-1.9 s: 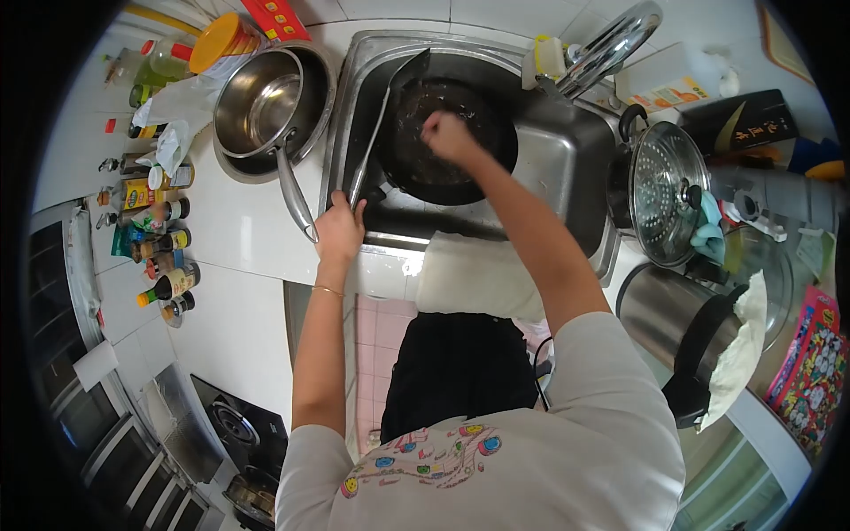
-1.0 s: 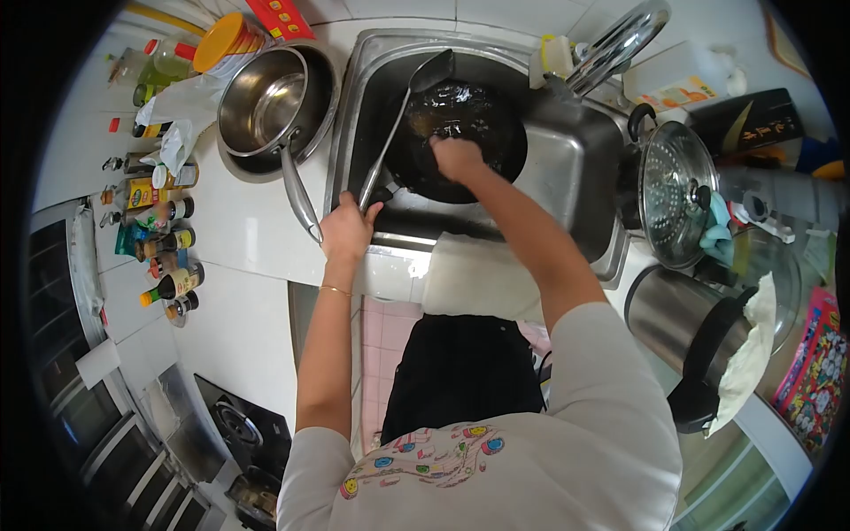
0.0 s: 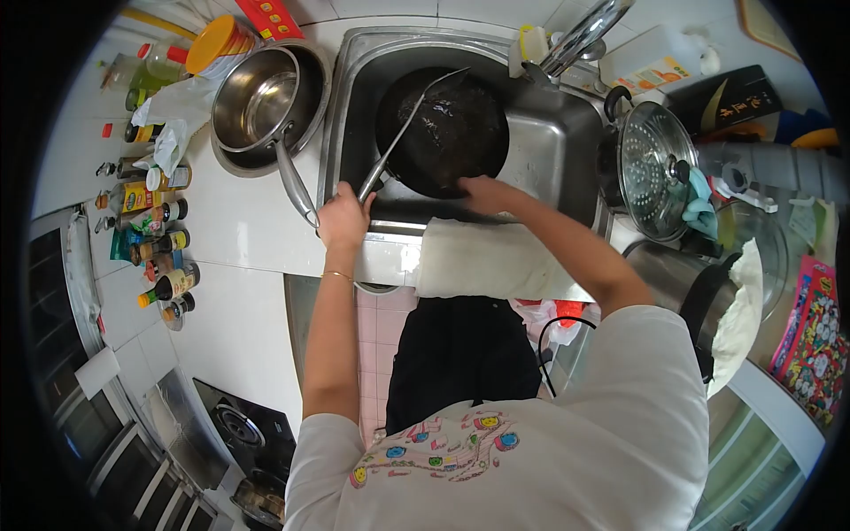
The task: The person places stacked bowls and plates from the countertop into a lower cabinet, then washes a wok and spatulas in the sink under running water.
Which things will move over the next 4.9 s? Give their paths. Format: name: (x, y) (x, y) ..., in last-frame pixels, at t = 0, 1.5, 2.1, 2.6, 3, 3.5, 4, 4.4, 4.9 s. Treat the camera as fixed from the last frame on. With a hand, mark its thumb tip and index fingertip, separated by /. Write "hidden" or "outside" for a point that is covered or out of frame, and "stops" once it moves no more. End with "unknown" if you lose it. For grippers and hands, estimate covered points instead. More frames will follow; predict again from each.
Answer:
gray dish brush: (448, 190) hidden (463, 204) hidden hidden hidden hidden hidden hidden
right hand: (467, 198)/(463, 189) (524, 180)/(523, 176) (484, 202)/(484, 200) (499, 167)/(499, 167) (485, 158)/(484, 157) (498, 160)/(498, 161) (495, 151)/(495, 153) (453, 148)/(455, 148) (461, 145)/(463, 146)

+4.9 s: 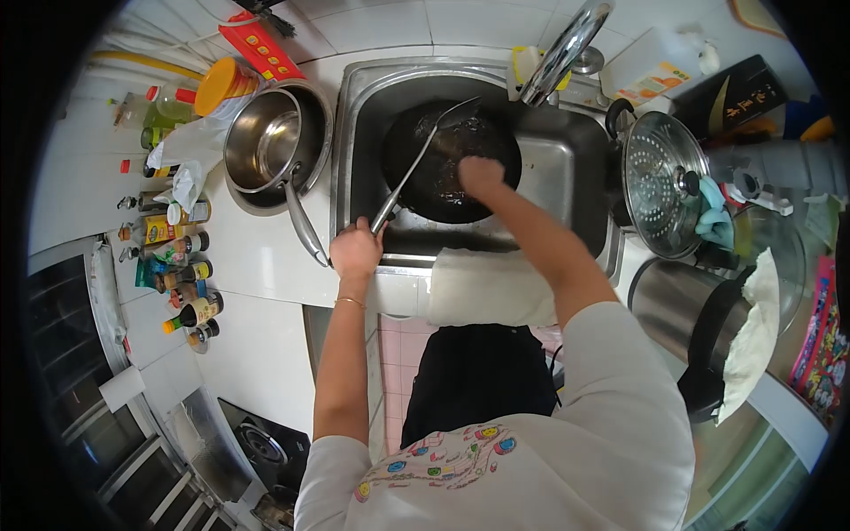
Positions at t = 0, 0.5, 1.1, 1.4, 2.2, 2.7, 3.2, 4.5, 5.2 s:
metal spatula: (421, 154) (422, 155) (410, 147) (413, 149) (378, 139) (379, 138) (390, 136) (429, 202) (431, 204)
gray dish brush: hidden hidden hidden hidden hidden hidden (468, 208) (460, 174) (466, 177)
left hand: (382, 223)/(362, 230) (383, 224)/(363, 229) (381, 223)/(364, 231) (381, 222)/(364, 230) (369, 221)/(359, 230) (371, 221)/(360, 230) (373, 221)/(361, 229) (413, 236)/(398, 255) (413, 236)/(397, 253)
right hand: (468, 173)/(470, 174) (466, 175)/(468, 176) (464, 131)/(470, 135) (499, 218)/(502, 218) (435, 203)/(441, 199) (470, 227)/(474, 221) (488, 213)/(482, 209) (470, 188)/(469, 189) (480, 190)/(474, 187)

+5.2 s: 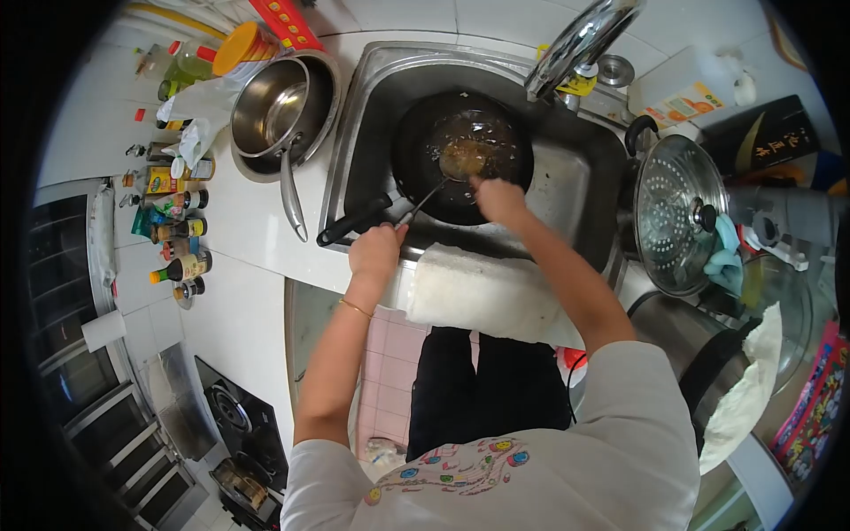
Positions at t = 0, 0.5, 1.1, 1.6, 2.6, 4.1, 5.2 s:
metal spatula: (429, 195) (430, 192) (429, 192) (426, 194) (390, 193) (389, 191) (385, 216)
gray dish brush: (471, 174) (475, 181) (480, 181) (476, 185) (438, 173) (444, 160) (463, 190)
left hand: (405, 225)/(386, 240) (406, 223)/(386, 238) (407, 225)/(387, 238) (406, 223)/(386, 239) (369, 251)/(357, 269) (369, 252)/(360, 271) (350, 280)/(336, 283)
right hand: (484, 189)/(479, 185) (489, 198)/(489, 199) (495, 203)/(492, 199) (486, 207)/(484, 204) (470, 211)/(456, 181) (461, 196)/(463, 172) (480, 213)/(475, 193)

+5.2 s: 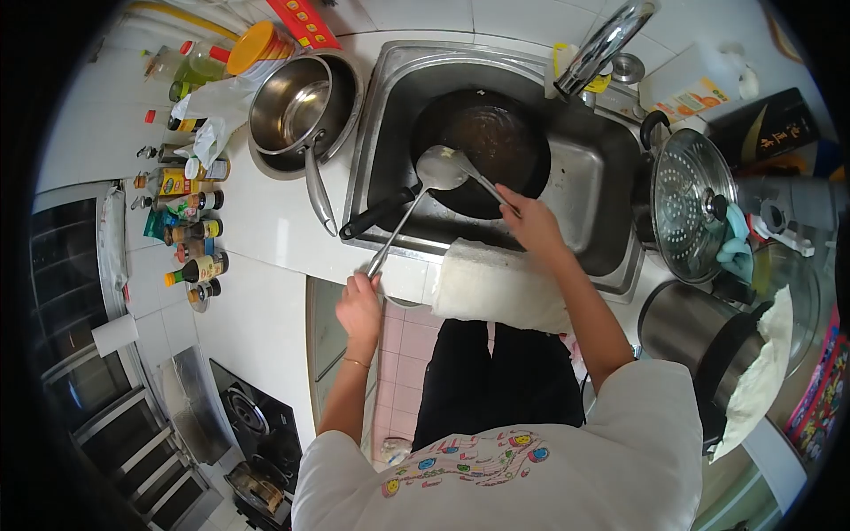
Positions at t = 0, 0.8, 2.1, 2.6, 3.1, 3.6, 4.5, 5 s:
metal spatula: (409, 212) (413, 213) (402, 211) (401, 210) (396, 208) (400, 207) (401, 206) (452, 196)
gray dish brush: (487, 185) (486, 179) (468, 180) (469, 184) (455, 197) (487, 185) (504, 175) (552, 166)
left hand: (375, 276)/(361, 280) (367, 268)/(351, 270) (360, 268)/(345, 264) (361, 270)/(347, 272) (364, 272)/(349, 278) (364, 269)/(350, 275) (365, 269)/(351, 275) (414, 241)/(404, 257)
right hand: (505, 207)/(499, 187) (506, 196)/(500, 178) (491, 187)/(479, 172) (498, 209)/(490, 189) (485, 232)/(480, 205) (509, 219)/(506, 192) (520, 210)/(517, 188) (561, 187)/(564, 173)

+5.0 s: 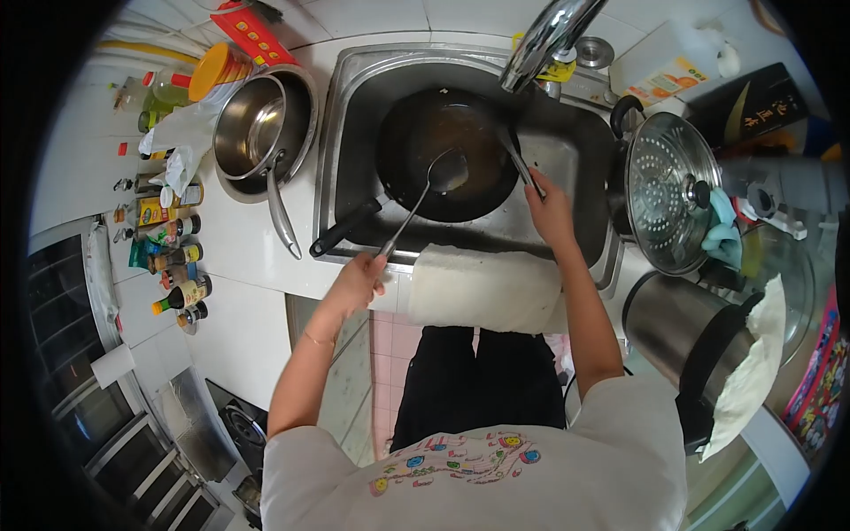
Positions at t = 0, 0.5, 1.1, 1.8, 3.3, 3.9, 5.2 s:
metal spatula: (417, 204) (426, 176) (385, 212) (386, 227) (377, 224) stops
gray dish brush: (519, 163) (516, 171) (489, 168) (447, 193) (479, 185) (454, 189) (457, 204)
left hand: (381, 253)/(373, 270) (394, 205)/(391, 226) (355, 279)/(343, 282) (355, 281)/(337, 291) (349, 277)/(332, 287) (349, 278)/(331, 286) (350, 277)/(330, 277)
right hand: (529, 185)/(532, 169) (525, 191)/(531, 192) (504, 198)/(503, 174) (470, 211)/(461, 187) (498, 213)/(495, 191) (480, 218)/(475, 199) (487, 229)/(482, 209)

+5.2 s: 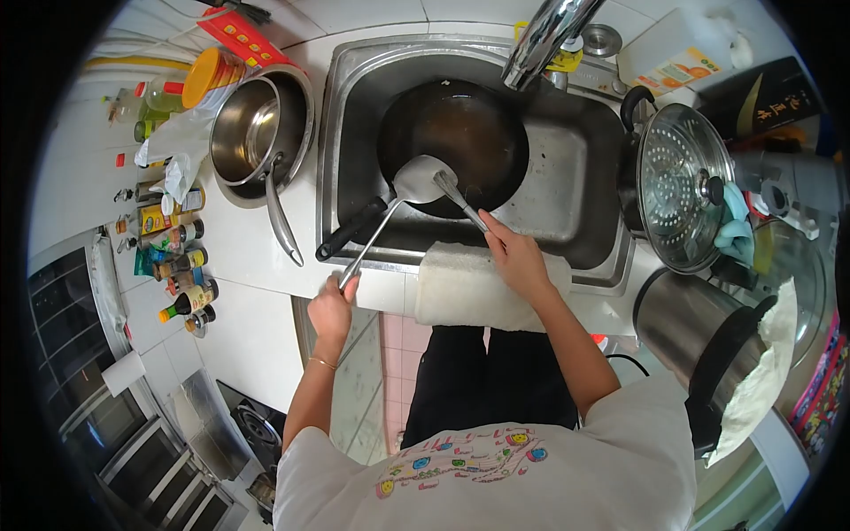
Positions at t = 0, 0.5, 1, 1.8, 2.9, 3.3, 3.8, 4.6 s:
metal spatula: (384, 222) (382, 218) (399, 229) (400, 236) (391, 226) (423, 217) (404, 156) (403, 150)
gray dish brush: (462, 202) (480, 196) (458, 175) (426, 164) (436, 189) (511, 156) (512, 169) hidden
left hand: (356, 278)/(336, 278) (353, 274)/(336, 278) (369, 288)/(379, 317) (376, 289)/(385, 320) (376, 282)/(389, 312) (398, 243)/(401, 258) (379, 235)/(365, 228) (370, 221)/(354, 218)
right hand: (494, 227)/(488, 207) (501, 224)/(496, 203) (485, 207)/(479, 182) (468, 199)/(444, 171) (469, 219)/(457, 203) (527, 183)/(524, 163) (526, 182)/(520, 162) (542, 171)/(543, 168)

